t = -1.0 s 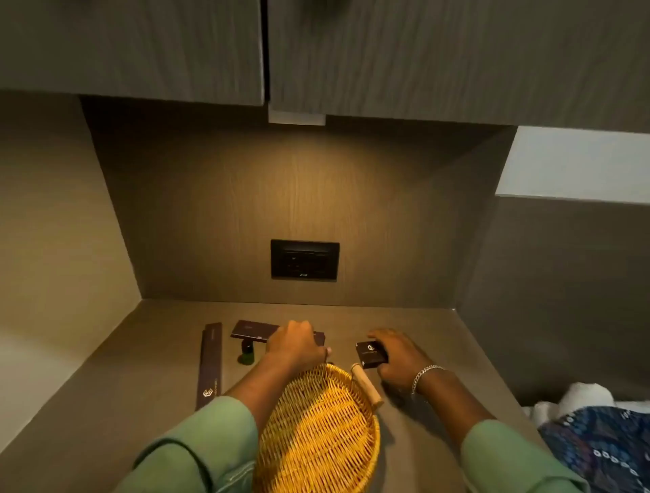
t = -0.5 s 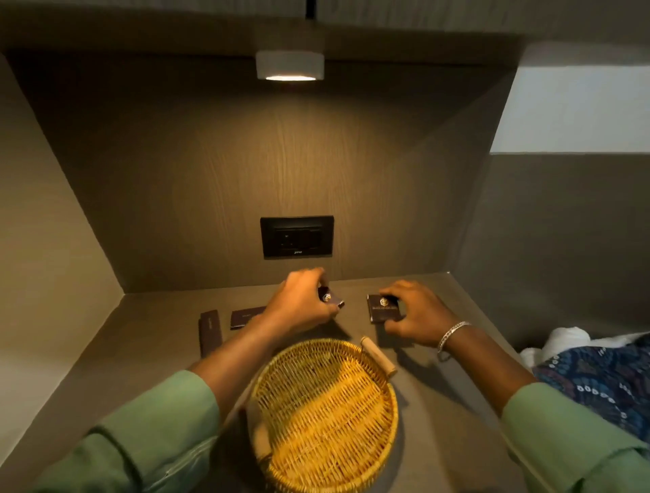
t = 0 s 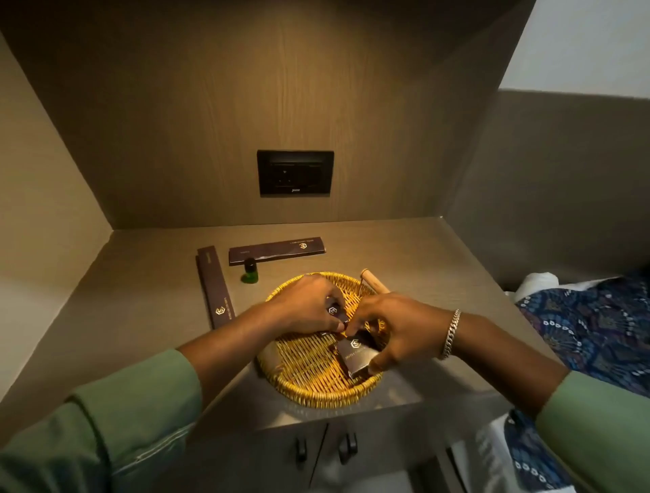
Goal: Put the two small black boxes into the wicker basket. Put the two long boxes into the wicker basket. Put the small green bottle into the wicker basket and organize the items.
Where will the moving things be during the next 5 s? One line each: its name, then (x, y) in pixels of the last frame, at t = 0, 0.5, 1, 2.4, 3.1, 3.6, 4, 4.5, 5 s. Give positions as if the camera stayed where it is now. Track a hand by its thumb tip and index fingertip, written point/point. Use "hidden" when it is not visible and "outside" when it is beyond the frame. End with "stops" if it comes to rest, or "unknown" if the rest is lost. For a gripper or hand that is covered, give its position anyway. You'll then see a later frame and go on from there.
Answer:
small black square box: (334, 310) (331, 323) (323, 324) stops
long dark brown box: (215, 287) (215, 287) (215, 293) (294, 328) (295, 334) stops
long dark brown box: (276, 250) (276, 250) (273, 247) (330, 277) (337, 287) (342, 298) stops
small green bottle: (250, 270) (250, 270) (250, 270) hidden hidden (311, 258) (313, 300) (301, 295) (301, 295)
round wicker basket: (322, 344) (322, 344) (322, 344) (322, 344) (322, 344) (322, 344) (322, 344) (325, 344) (304, 330)
left hand: (346, 323)/(346, 305) (341, 326)/(347, 304) (213, 228)/(197, 224) (284, 276)/(266, 253) (266, 262)/(260, 256) (321, 275)/(317, 263) (319, 299)/(324, 286) (267, 318)/(254, 310) (242, 312)/(235, 287)
right hand: (365, 368)/(346, 333) (366, 368)/(348, 351) (302, 244)/(294, 232) (326, 296)/(334, 265) (340, 298)/(349, 293) (372, 283)/(377, 272) (374, 292)/(378, 280) (372, 288)/(376, 287) (357, 283)/(362, 294)

